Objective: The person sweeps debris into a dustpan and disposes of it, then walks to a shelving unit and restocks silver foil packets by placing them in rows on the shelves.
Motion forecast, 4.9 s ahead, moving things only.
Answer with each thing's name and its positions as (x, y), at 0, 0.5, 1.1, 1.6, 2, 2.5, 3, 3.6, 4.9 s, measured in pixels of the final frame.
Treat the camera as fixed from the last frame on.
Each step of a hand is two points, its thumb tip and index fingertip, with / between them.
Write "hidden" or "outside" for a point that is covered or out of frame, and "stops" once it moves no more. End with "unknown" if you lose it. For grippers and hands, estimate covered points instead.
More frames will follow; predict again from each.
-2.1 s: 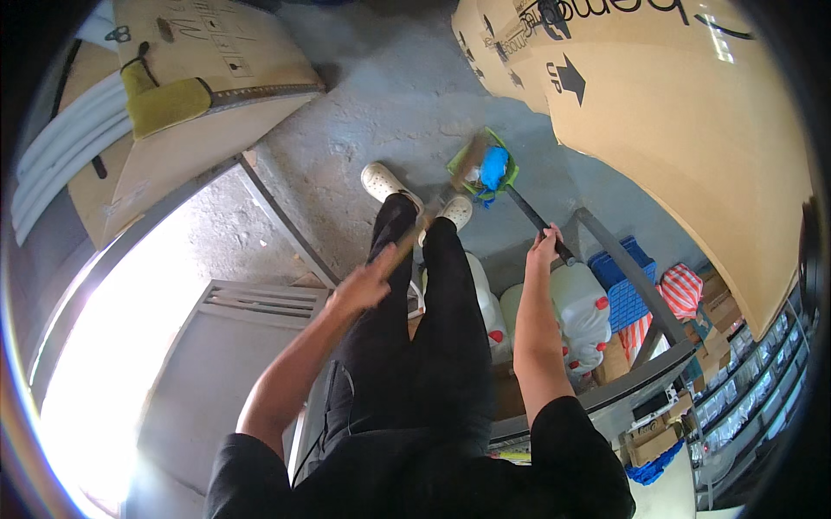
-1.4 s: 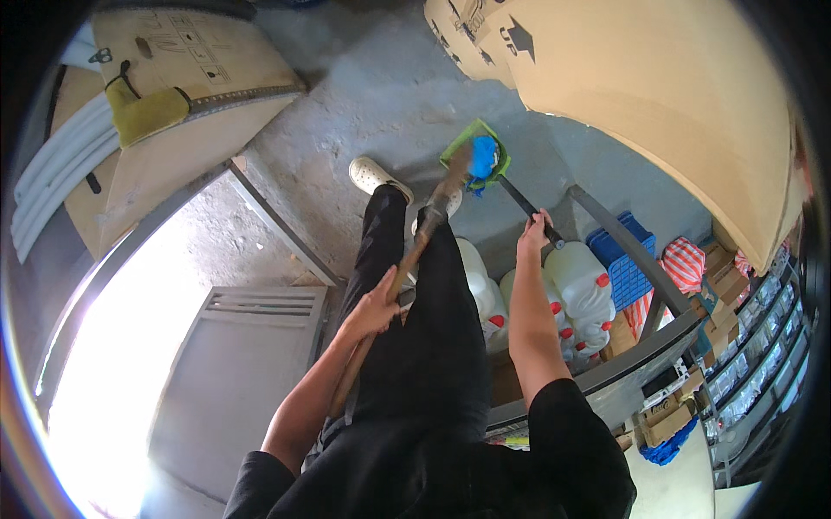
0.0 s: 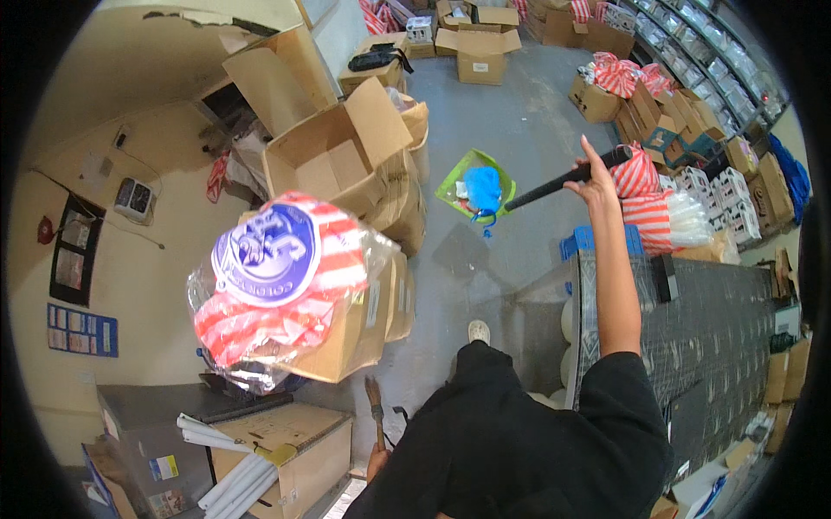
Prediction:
wooden-handled stick broom: (379, 428) (405, 386) (439, 326) (484, 265) (530, 241) (516, 194) (485, 242) (493, 152) (491, 99)
green long-handled dustpan: (480, 189) (433, 55) (393, 70) (394, 79) (386, 62) (442, 47) (456, 105) (438, 123) (439, 120)
crumpled blue plastic: (483, 188) (450, 65) (397, 97) (388, 117) stops
left hand: (389, 452)/(385, 447) (401, 378)/(395, 373) (461, 331)/(453, 333) (535, 269)/(529, 276) (549, 233)/(544, 242) (537, 183)/(527, 202) (496, 230)/(487, 247) (528, 132)/(517, 147) (511, 88)/(502, 102)
right hand: (583, 136)/(577, 149) (473, 21)/(484, 25) (391, 67)/(400, 68) (334, 77)/(343, 74) (317, 66)/(319, 65) (418, 2)/(422, 5) (441, 75)/(443, 74) (432, 99)/(434, 99) (437, 92)/(435, 92)

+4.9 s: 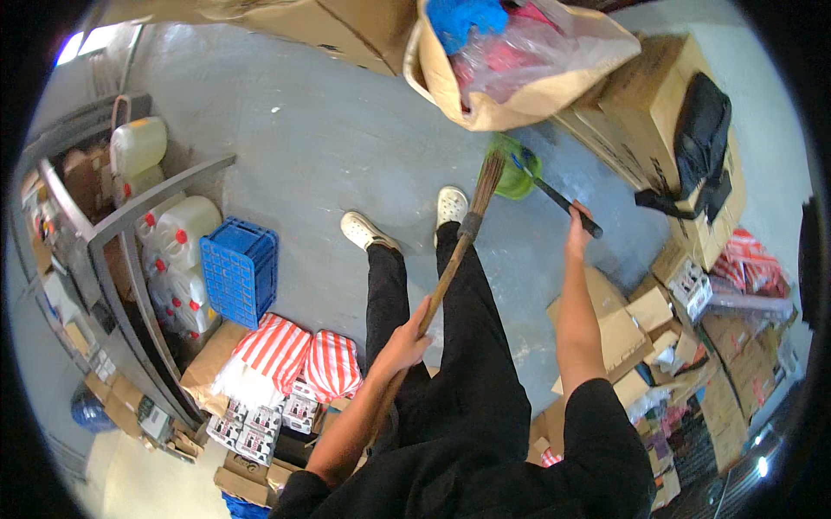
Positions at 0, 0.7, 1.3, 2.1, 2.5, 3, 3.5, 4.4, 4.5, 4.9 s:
wooden-handled stick broom: (443, 285) (273, 216) (221, 199) (258, 234) (248, 199) (196, 184) (267, 183) (266, 231) (247, 234) (194, 210)
green long-handled dustpan: (515, 170) (408, 145) (392, 141) (385, 142) (368, 133) (372, 126) (380, 113) (380, 114) (376, 111) (364, 125)
left hand: (424, 340)/(420, 300) (276, 258)/(267, 228) (226, 240)/(218, 212) (250, 280)/(239, 248) (254, 237)/(242, 208) (200, 218)/(191, 193) (249, 230)/(255, 196) (242, 288)/(247, 250) (223, 299)/(222, 261) (206, 251)/(196, 225)
right hand: (573, 209)/(575, 206) (473, 181)/(476, 176) (459, 181)/(465, 176) (454, 182)/(461, 176) (439, 165)/(447, 161) (439, 164)/(447, 163) (446, 141)/(452, 141) (442, 147)/(449, 146) (438, 150)/(446, 147) (431, 162)/(436, 155)

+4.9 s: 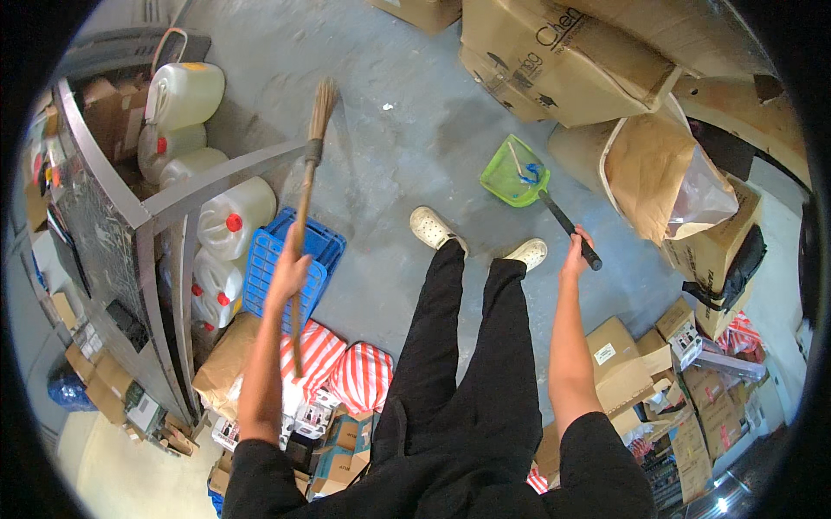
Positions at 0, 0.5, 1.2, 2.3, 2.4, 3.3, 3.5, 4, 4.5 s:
wooden-handled stick broom: (304, 208) (358, 234) (319, 315) (93, 83) (94, 65) hidden hidden hidden hidden
green long-handled dustpan: (518, 175) (520, 185) (455, 171) outside outside hidden hidden hidden hidden
left hand: (314, 264)/(304, 228) (364, 296)/(353, 256) (334, 406)/(308, 366) (83, 91)/(99, 93) (87, 70)/(100, 70) unknown
right hand: (576, 236)/(580, 232) (576, 238)/(580, 233) (553, 217)/(555, 214) unknown

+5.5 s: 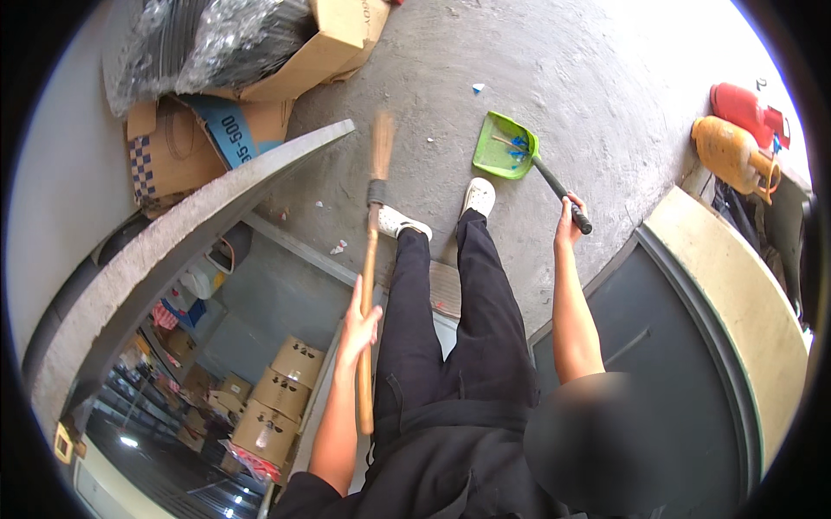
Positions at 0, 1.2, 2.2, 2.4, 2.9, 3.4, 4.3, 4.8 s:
wooden-handled stick broom: (370, 259) (358, 324) (363, 317) (380, 333) (380, 334) (411, 320) (439, 356) (478, 393)
green long-handled dustpan: (509, 148) (494, 147) (371, 206) (371, 206) (367, 207) (375, 196) (378, 214) (390, 208)
left hand: (386, 309)/(363, 275) (370, 360)/(354, 342) (382, 338)/(361, 322) (402, 364)/(379, 347) (406, 368)/(387, 351) (437, 358)/(413, 340) (462, 365)/(448, 358) (490, 394)/(491, 389)
right hand: (565, 196)/(567, 194) (576, 188)/(579, 185) (415, 187)/(418, 182) (416, 186)/(420, 180) (400, 179)/(401, 173) (402, 157)/(405, 153) (395, 174)/(392, 168) (399, 157)/(396, 153)

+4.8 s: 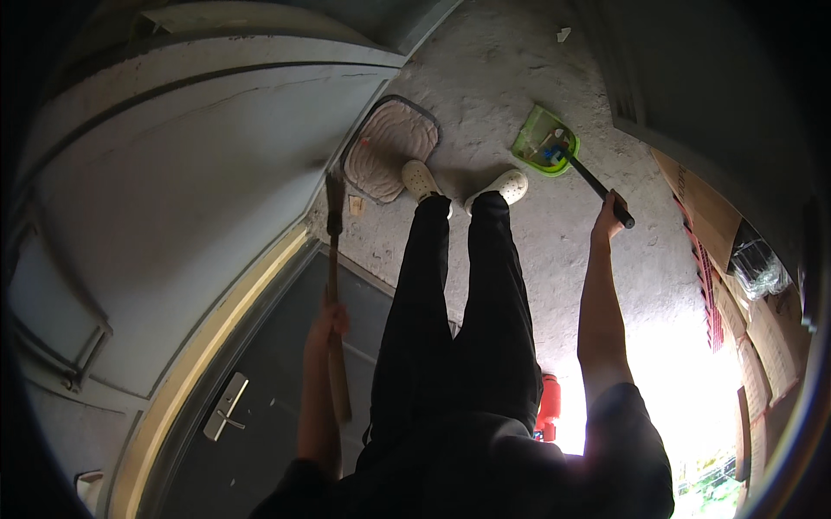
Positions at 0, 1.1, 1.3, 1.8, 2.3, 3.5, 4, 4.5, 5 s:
wooden-handled stick broom: (332, 279) (406, 288) (378, 263) (362, 288) (390, 254) (388, 280) (378, 320) (375, 350) (397, 356)
small brown doormat: (391, 148) (391, 148) (391, 148) (391, 148) (449, 118) (419, 258) stops
left hand: (345, 299)/(346, 294) (408, 342)/(398, 309) (403, 292)/(382, 271) (382, 311)/(367, 292) (396, 297)/(383, 267) (395, 296)/(391, 290) (387, 322)/(388, 316) (390, 360)/(385, 350) (412, 371)/(402, 356)
right hand: (610, 194)/(612, 191) (620, 190)/(620, 190) (620, 187)/(621, 188) (619, 190)/(619, 190) (615, 186)/(616, 186) (628, 185)/(629, 185) (625, 187)/(627, 189) (635, 203)/(639, 210) (645, 215)/(643, 217)

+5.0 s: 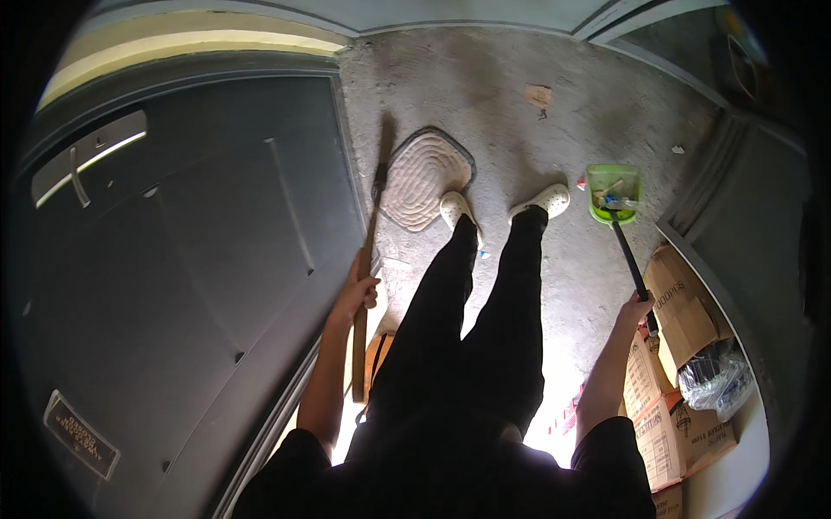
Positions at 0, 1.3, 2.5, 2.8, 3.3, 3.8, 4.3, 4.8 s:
wooden-handled stick broom: (369, 244) (428, 158) (566, 255) (456, 180) (553, 135) (548, 84) (561, 230) (530, 240)
green long-handled dustpan: (613, 196) (621, 212) (625, 207) (625, 211) (623, 229) (589, 250) (583, 257) (576, 266)
small cardboard scrap: (538, 96) (538, 96) (604, 194) (607, 199) (614, 224) (570, 241) (557, 243) (546, 232)
left hand: (380, 276)/(370, 248) (428, 213)/(421, 170) (545, 304)/(543, 258) (441, 235)/(429, 193) (559, 164)/(548, 123) (522, 108)/(542, 78) (532, 239)/(556, 218) (509, 258)/(527, 226)
right hand: (650, 294)/(646, 294) (645, 298)/(643, 300) (636, 270)/(639, 269) (639, 281)/(641, 279) (615, 330)/(613, 327) (564, 318)/(564, 318) (561, 307)/(560, 308) (547, 309)/(548, 309)

